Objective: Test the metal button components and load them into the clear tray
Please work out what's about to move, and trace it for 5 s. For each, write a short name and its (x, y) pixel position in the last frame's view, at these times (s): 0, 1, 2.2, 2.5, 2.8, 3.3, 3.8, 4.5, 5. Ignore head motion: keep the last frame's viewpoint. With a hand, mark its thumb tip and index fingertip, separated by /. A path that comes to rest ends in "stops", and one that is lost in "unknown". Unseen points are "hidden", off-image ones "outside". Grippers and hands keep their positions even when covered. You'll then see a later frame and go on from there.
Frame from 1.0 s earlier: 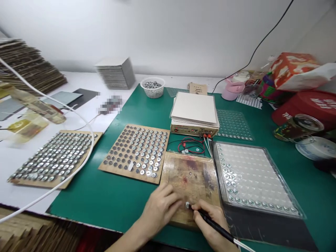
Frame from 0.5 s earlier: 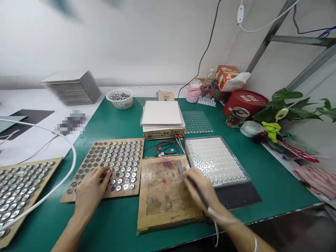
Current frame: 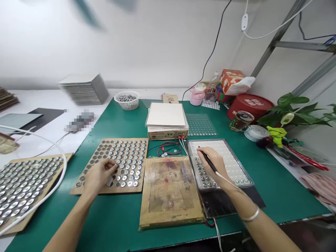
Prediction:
black test probe with white cable: (209, 162) (192, 211) (209, 167) (194, 207) (193, 208) (193, 210) (183, 211) (201, 150) (193, 209)
left hand: (118, 164)/(115, 167) (171, 201)/(173, 201) (153, 191)/(153, 194) (170, 202)/(168, 202) (169, 202)/(170, 202) (170, 203)/(168, 202) (119, 159)/(120, 160) (121, 160)/(121, 162) (169, 200)/(169, 200)
right hand: (199, 154)/(195, 153) (175, 203)/(176, 210) (194, 160)/(190, 158) (177, 203)/(174, 208) (176, 203)/(174, 208) (175, 201)/(174, 208) (176, 205)/(166, 202) (196, 144)/(194, 147) (176, 204)/(174, 210)

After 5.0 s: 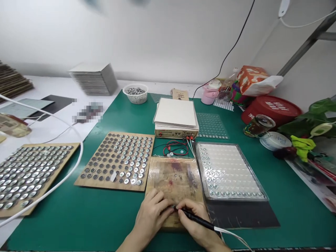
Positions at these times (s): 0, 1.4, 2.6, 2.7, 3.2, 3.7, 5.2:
black test probe with white cable: (198, 220) (180, 223) (199, 219) (199, 220) (197, 221) (187, 229) (198, 220)
left hand: (172, 205)/(172, 205) (117, 146)/(119, 146) (172, 207)/(171, 208) (173, 207)/(172, 206) (158, 186)/(157, 188) (118, 145)/(118, 145) (174, 206)/(173, 208)
right hand: (179, 211)/(177, 217) (178, 217)/(166, 211) (181, 212)/(178, 215) (181, 212)/(178, 216) (180, 212)/(180, 219) (181, 210)/(172, 210) (180, 211)/(179, 218)

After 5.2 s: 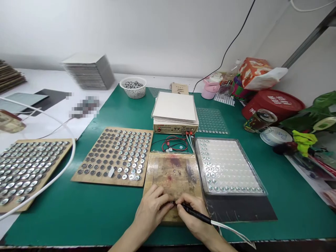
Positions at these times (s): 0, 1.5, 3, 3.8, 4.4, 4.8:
black test probe with white cable: (197, 214) (219, 151) (225, 165) (198, 215) (193, 217) (200, 220)
left hand: (173, 200)/(172, 202) (135, 151)/(135, 152) (120, 131)/(119, 133) (172, 200)/(172, 200) (155, 177)/(154, 179) (118, 147)/(117, 149)
right hand: (179, 205)/(178, 213) (214, 145)/(210, 145) (214, 159)/(209, 154) (179, 207)/(176, 212) (179, 203)/(174, 206) (193, 195)/(183, 196)

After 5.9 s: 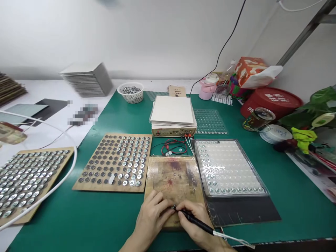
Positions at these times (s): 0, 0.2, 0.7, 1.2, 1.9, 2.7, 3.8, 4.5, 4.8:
black test probe with white cable: (198, 222) (198, 219) (183, 226) (230, 144) (226, 141) (241, 141) (200, 222) (193, 214) (211, 182)
left hand: (173, 205)/(174, 205) (169, 202)/(167, 203) (121, 159)/(121, 160) unknown
right hand: (180, 211)/(178, 215) (179, 210)/(179, 216) (179, 219)/(167, 212) (224, 140)/(223, 140) (217, 139)/(219, 136) (228, 133)/(228, 131) (186, 214)/(181, 214) (182, 210)/(180, 217) unknown

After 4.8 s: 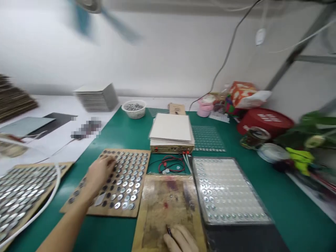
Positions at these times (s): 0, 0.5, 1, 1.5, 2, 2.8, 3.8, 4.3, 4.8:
black test probe with white cable: (208, 206) (227, 164) (213, 242) outside (172, 238) (239, 161) outside (192, 251) (173, 245)
left hand: (117, 161)/(118, 162) (120, 158)/(115, 166) (169, 237)/(167, 242) (170, 234)/(169, 236) (122, 176)/(122, 177) (148, 210)/(148, 212) (167, 237)/(170, 236) (168, 238)/(169, 240) (117, 160)/(117, 161)

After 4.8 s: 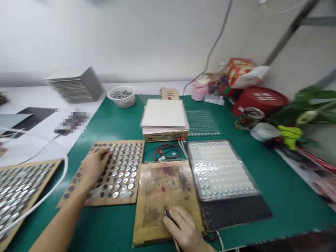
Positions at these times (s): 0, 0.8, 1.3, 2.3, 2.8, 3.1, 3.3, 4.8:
black test probe with white cable: (172, 222) (234, 144) (195, 227) (193, 223) (192, 221) (192, 231) (172, 226) (195, 229)
left hand: (110, 151)/(110, 152) (164, 213)/(164, 218) (166, 215)/(168, 214) (103, 200)/(86, 179) (101, 202)/(82, 185) (101, 177)/(101, 170) (109, 149)/(110, 149) (169, 213)/(169, 214)
right hand: (174, 226)/(163, 222) (230, 141)/(226, 141) (175, 219)/(171, 224) (174, 216)/(173, 223) (175, 217)/(175, 224) (175, 219)/(168, 223) (173, 226)/(163, 225) (175, 217)/(173, 223)

